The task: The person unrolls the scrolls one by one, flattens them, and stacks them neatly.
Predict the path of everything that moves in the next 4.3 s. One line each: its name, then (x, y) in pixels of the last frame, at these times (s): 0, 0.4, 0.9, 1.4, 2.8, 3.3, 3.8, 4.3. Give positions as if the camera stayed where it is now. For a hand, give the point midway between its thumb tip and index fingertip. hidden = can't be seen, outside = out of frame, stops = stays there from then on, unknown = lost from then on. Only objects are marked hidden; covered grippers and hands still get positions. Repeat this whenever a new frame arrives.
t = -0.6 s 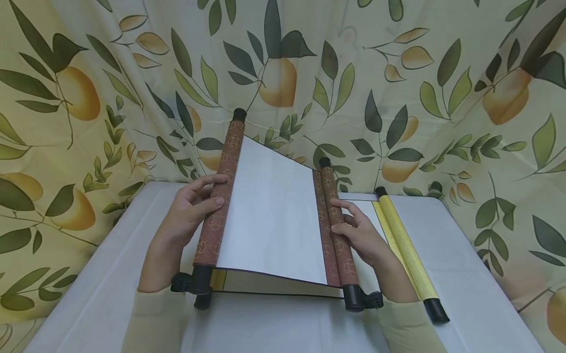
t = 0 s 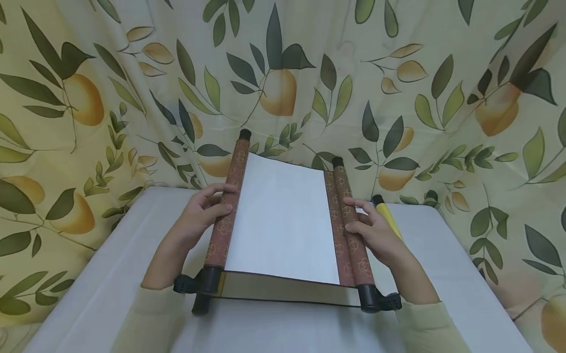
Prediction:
left hand: (245, 199) (252, 213) (245, 215) (242, 214) (232, 216) (230, 218) (227, 217) (224, 218)
right hand: (355, 214) (365, 209) (366, 206) (368, 205) (371, 206) stops

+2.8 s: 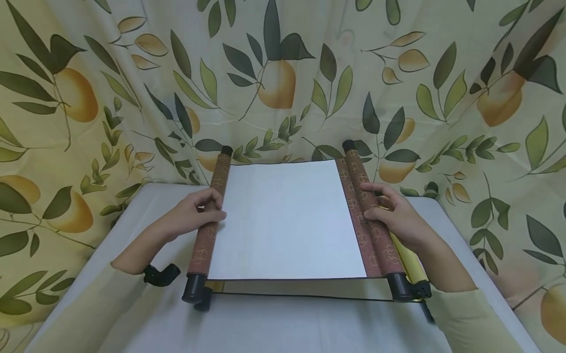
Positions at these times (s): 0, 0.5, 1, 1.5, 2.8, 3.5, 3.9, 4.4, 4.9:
left hand: (232, 212) (230, 214) (227, 214) (224, 215) (216, 219) (216, 217) (214, 215) (211, 218) unknown
right hand: (373, 200) (376, 201) (375, 200) (377, 201) (385, 204) (389, 204) (390, 205) (395, 207) (396, 210)

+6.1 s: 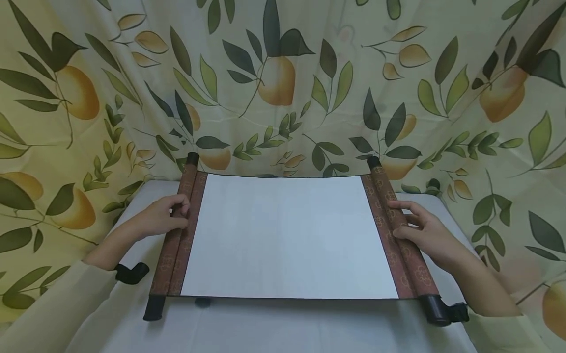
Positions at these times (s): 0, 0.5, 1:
red-brown scroll with white paper: (287, 231) (281, 243) (280, 241)
right hand: (399, 217) (387, 232) (381, 233)

